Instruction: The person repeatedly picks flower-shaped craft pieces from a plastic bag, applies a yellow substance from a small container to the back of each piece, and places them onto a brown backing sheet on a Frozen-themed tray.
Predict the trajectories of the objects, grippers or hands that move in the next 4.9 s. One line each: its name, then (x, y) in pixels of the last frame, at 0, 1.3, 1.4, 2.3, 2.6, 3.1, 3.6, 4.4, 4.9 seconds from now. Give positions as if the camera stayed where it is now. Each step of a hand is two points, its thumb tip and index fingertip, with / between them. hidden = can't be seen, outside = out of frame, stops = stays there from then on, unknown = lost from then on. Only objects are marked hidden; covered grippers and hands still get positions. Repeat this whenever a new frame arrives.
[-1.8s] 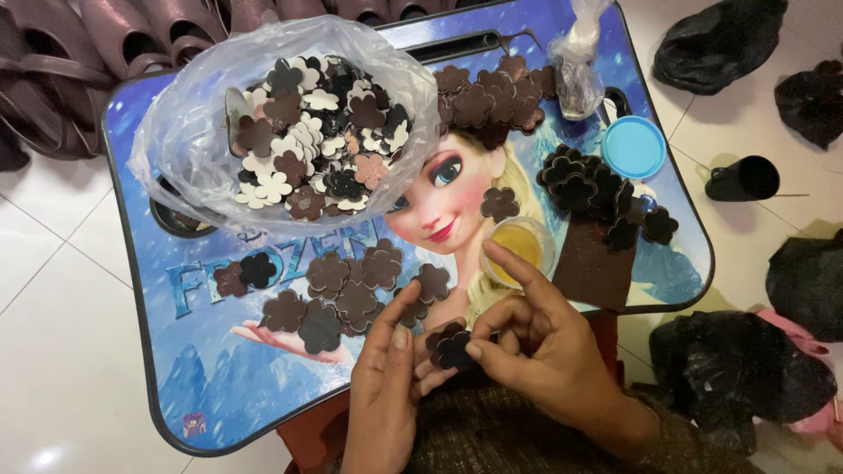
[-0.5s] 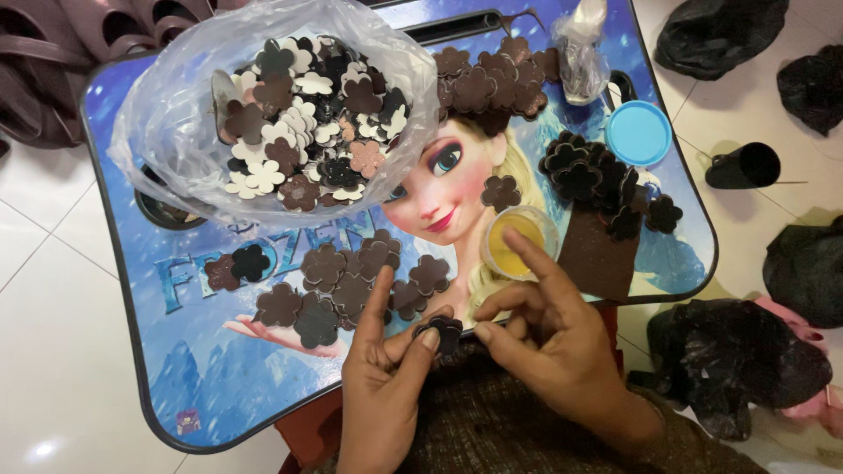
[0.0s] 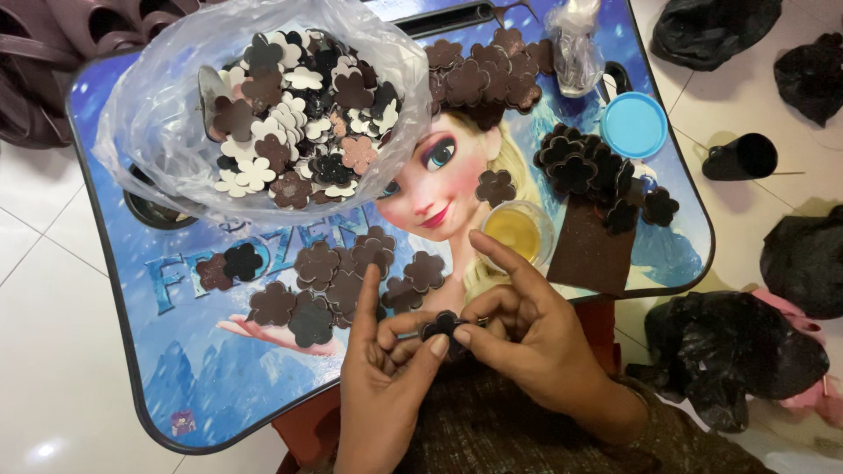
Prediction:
layered black and brown flower: (444, 330) (436, 330) (424, 324) (450, 328) (470, 328) (601, 235) hidden hidden hidden
left hand: (436, 341)/(370, 274) (428, 335)/(360, 275) (420, 330)/(356, 270) (444, 338)/(383, 275) (464, 338)/(403, 271) (335, 291)/(314, 263) (321, 237)/(302, 209) (333, 135)/(325, 123) (349, 182)/(332, 138)
right hand: (464, 340)/(477, 240) (482, 318)/(497, 232) (486, 320)/(502, 232) (466, 345)/(480, 250) (485, 340)/(507, 246) (610, 237)/(684, 163) (556, 262)/(618, 214) (542, 263)/(605, 228) (540, 260)/(605, 225)

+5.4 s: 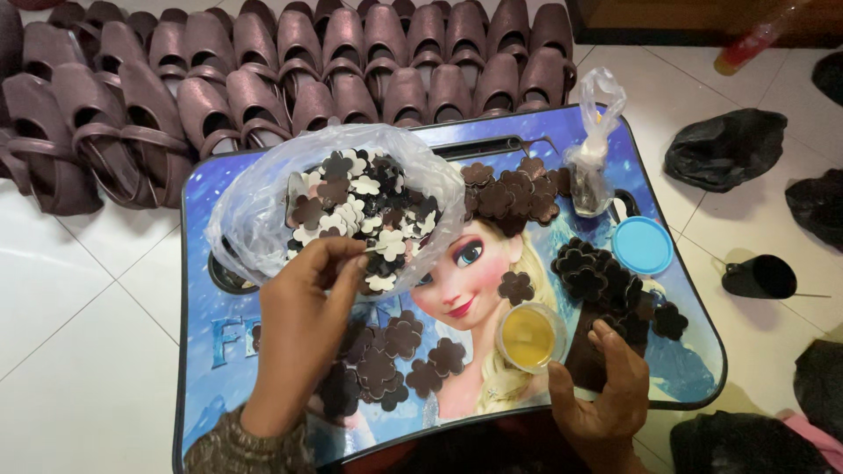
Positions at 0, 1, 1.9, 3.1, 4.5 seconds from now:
black flower piece with white back: (353, 249) (470, 419) (472, 447) hidden hidden
left hand: (361, 261)/(358, 253) (449, 420)/(419, 355) (454, 437)/(429, 366) outside/(444, 422) outside/(479, 464)
right hand: (552, 358)/(610, 333) (497, 440)/(477, 426) (495, 459)/(499, 442) (518, 435)/(545, 396) (497, 469)/(520, 390)

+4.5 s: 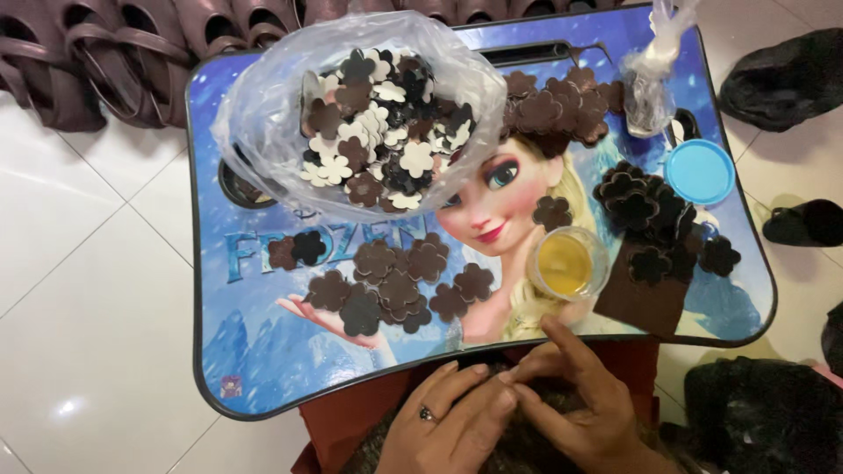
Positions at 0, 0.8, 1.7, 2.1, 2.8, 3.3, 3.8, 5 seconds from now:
black flower piece with white back: hidden (511, 348) (505, 348) (505, 347) (505, 355) (481, 348) (476, 346) (468, 344)
gray-brown flower piece: (360, 311) (363, 312) (433, 310) (422, 327) (454, 339) (477, 347) (474, 347) (466, 346)
left hand: (494, 421)/(506, 387) (378, 334)/(352, 314) (384, 317)/(421, 307) (419, 329)/(418, 315) (429, 330)/(446, 306) (439, 334)/(478, 318) (432, 331)/(472, 318) (465, 352)/(461, 313)
right hand: (519, 395)/(550, 319) (532, 357)/(571, 286) (525, 358)/(563, 284) (524, 358)/(564, 286) (530, 368)/(567, 279) (506, 353)/(527, 266) (498, 348)/(524, 266) (490, 354)/(516, 270)

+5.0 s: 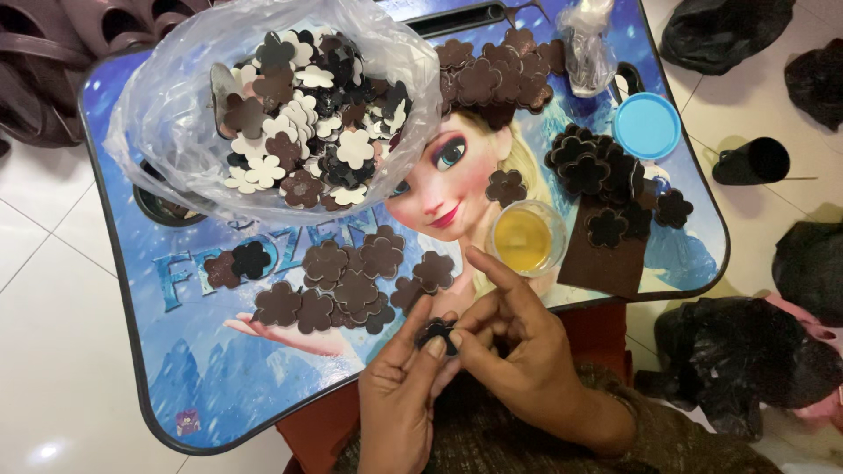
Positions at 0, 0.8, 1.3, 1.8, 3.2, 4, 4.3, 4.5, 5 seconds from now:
black flower piece with white back: (437, 334) (438, 336) (440, 338) (442, 342) (655, 207) (640, 203) stops
gray-brown flower piece: (436, 337) (438, 339) (440, 340) (441, 345) (655, 210) (640, 204) stops
left hand: (436, 343)/(429, 303) (437, 349)/(378, 295) (436, 349)/(377, 295) (431, 347)/(371, 293) (466, 373)/(447, 320) (424, 345)/(422, 322) (498, 370)/(508, 358) (335, 313)/(337, 302) (269, 271)/(253, 250)
right hand: (459, 343)/(475, 253) (462, 346)/(473, 259) (460, 344)/(470, 260) (465, 337)/(474, 255) (667, 222)/(744, 173) (680, 227)/(778, 204) (681, 222)/(775, 205) (668, 219)/(764, 199) (559, 279)/(573, 246)

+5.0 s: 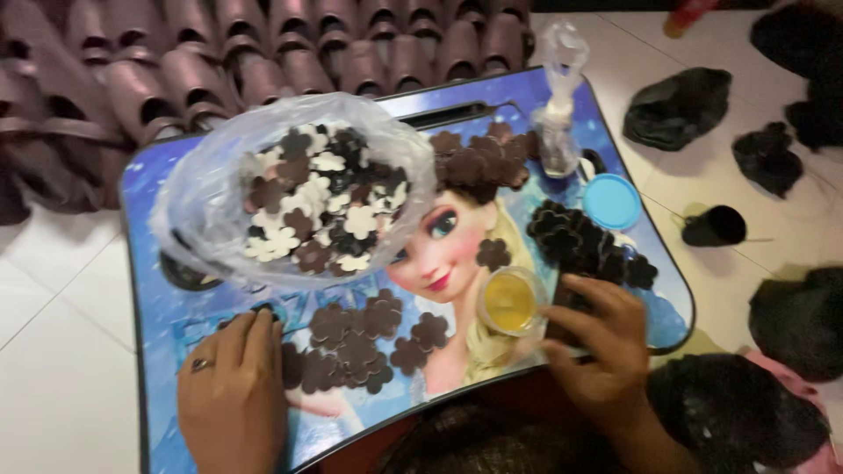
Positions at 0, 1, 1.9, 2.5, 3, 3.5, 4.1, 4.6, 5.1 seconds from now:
black flower piece with white back: (261, 316) (385, 364) (265, 330) hidden hidden hidden hidden hidden hidden
white flower piece with black reverse: hidden hidden hidden hidden hidden (326, 225) (296, 209) (297, 262) (298, 314)
left hand: (277, 332)/(264, 312) (358, 371)/(370, 362) (259, 342)/(253, 313) (325, 220)/(297, 191) (329, 225)/(338, 207) (323, 228)/(306, 193) (298, 210)/(292, 183) (262, 195)/(294, 191) (286, 198)/(291, 192)
right hand: (544, 338)/(555, 307) (505, 367)/(523, 308) (514, 350)/(529, 322) (523, 378)/(539, 342) (551, 340)/(569, 298) (543, 340)/(559, 303) stops

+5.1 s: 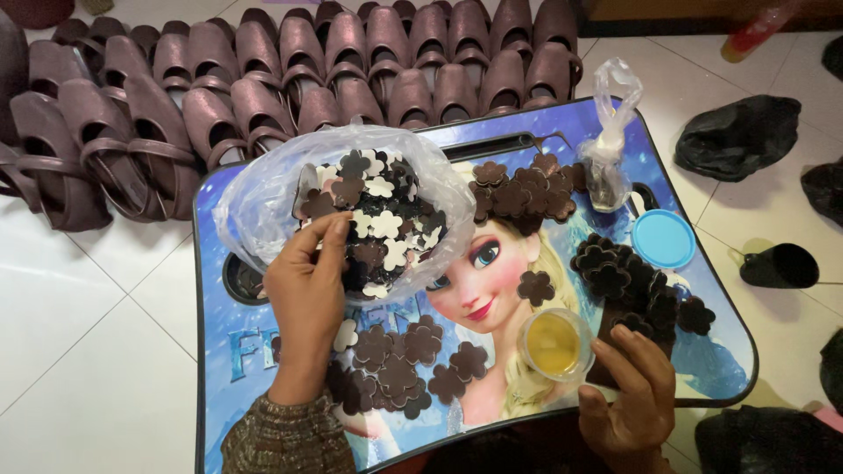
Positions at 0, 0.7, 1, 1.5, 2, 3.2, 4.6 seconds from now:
black flower piece with white back: (345, 232) (336, 228) (332, 228) (487, 385) (502, 411) (519, 437) (534, 429)
left hand: (339, 224)/(343, 218) (343, 235)/(328, 215) (332, 229)/(332, 216) (468, 388)/(451, 332) (477, 414)/(445, 342) (397, 382)/(394, 365) (411, 353)/(404, 343)
right hand: (581, 382)/(602, 346) (582, 381)/(601, 345) (576, 377)/(598, 343) (566, 423)/(548, 399) (539, 441)/(514, 420) (542, 441)/(551, 417) (556, 433)/(589, 392)

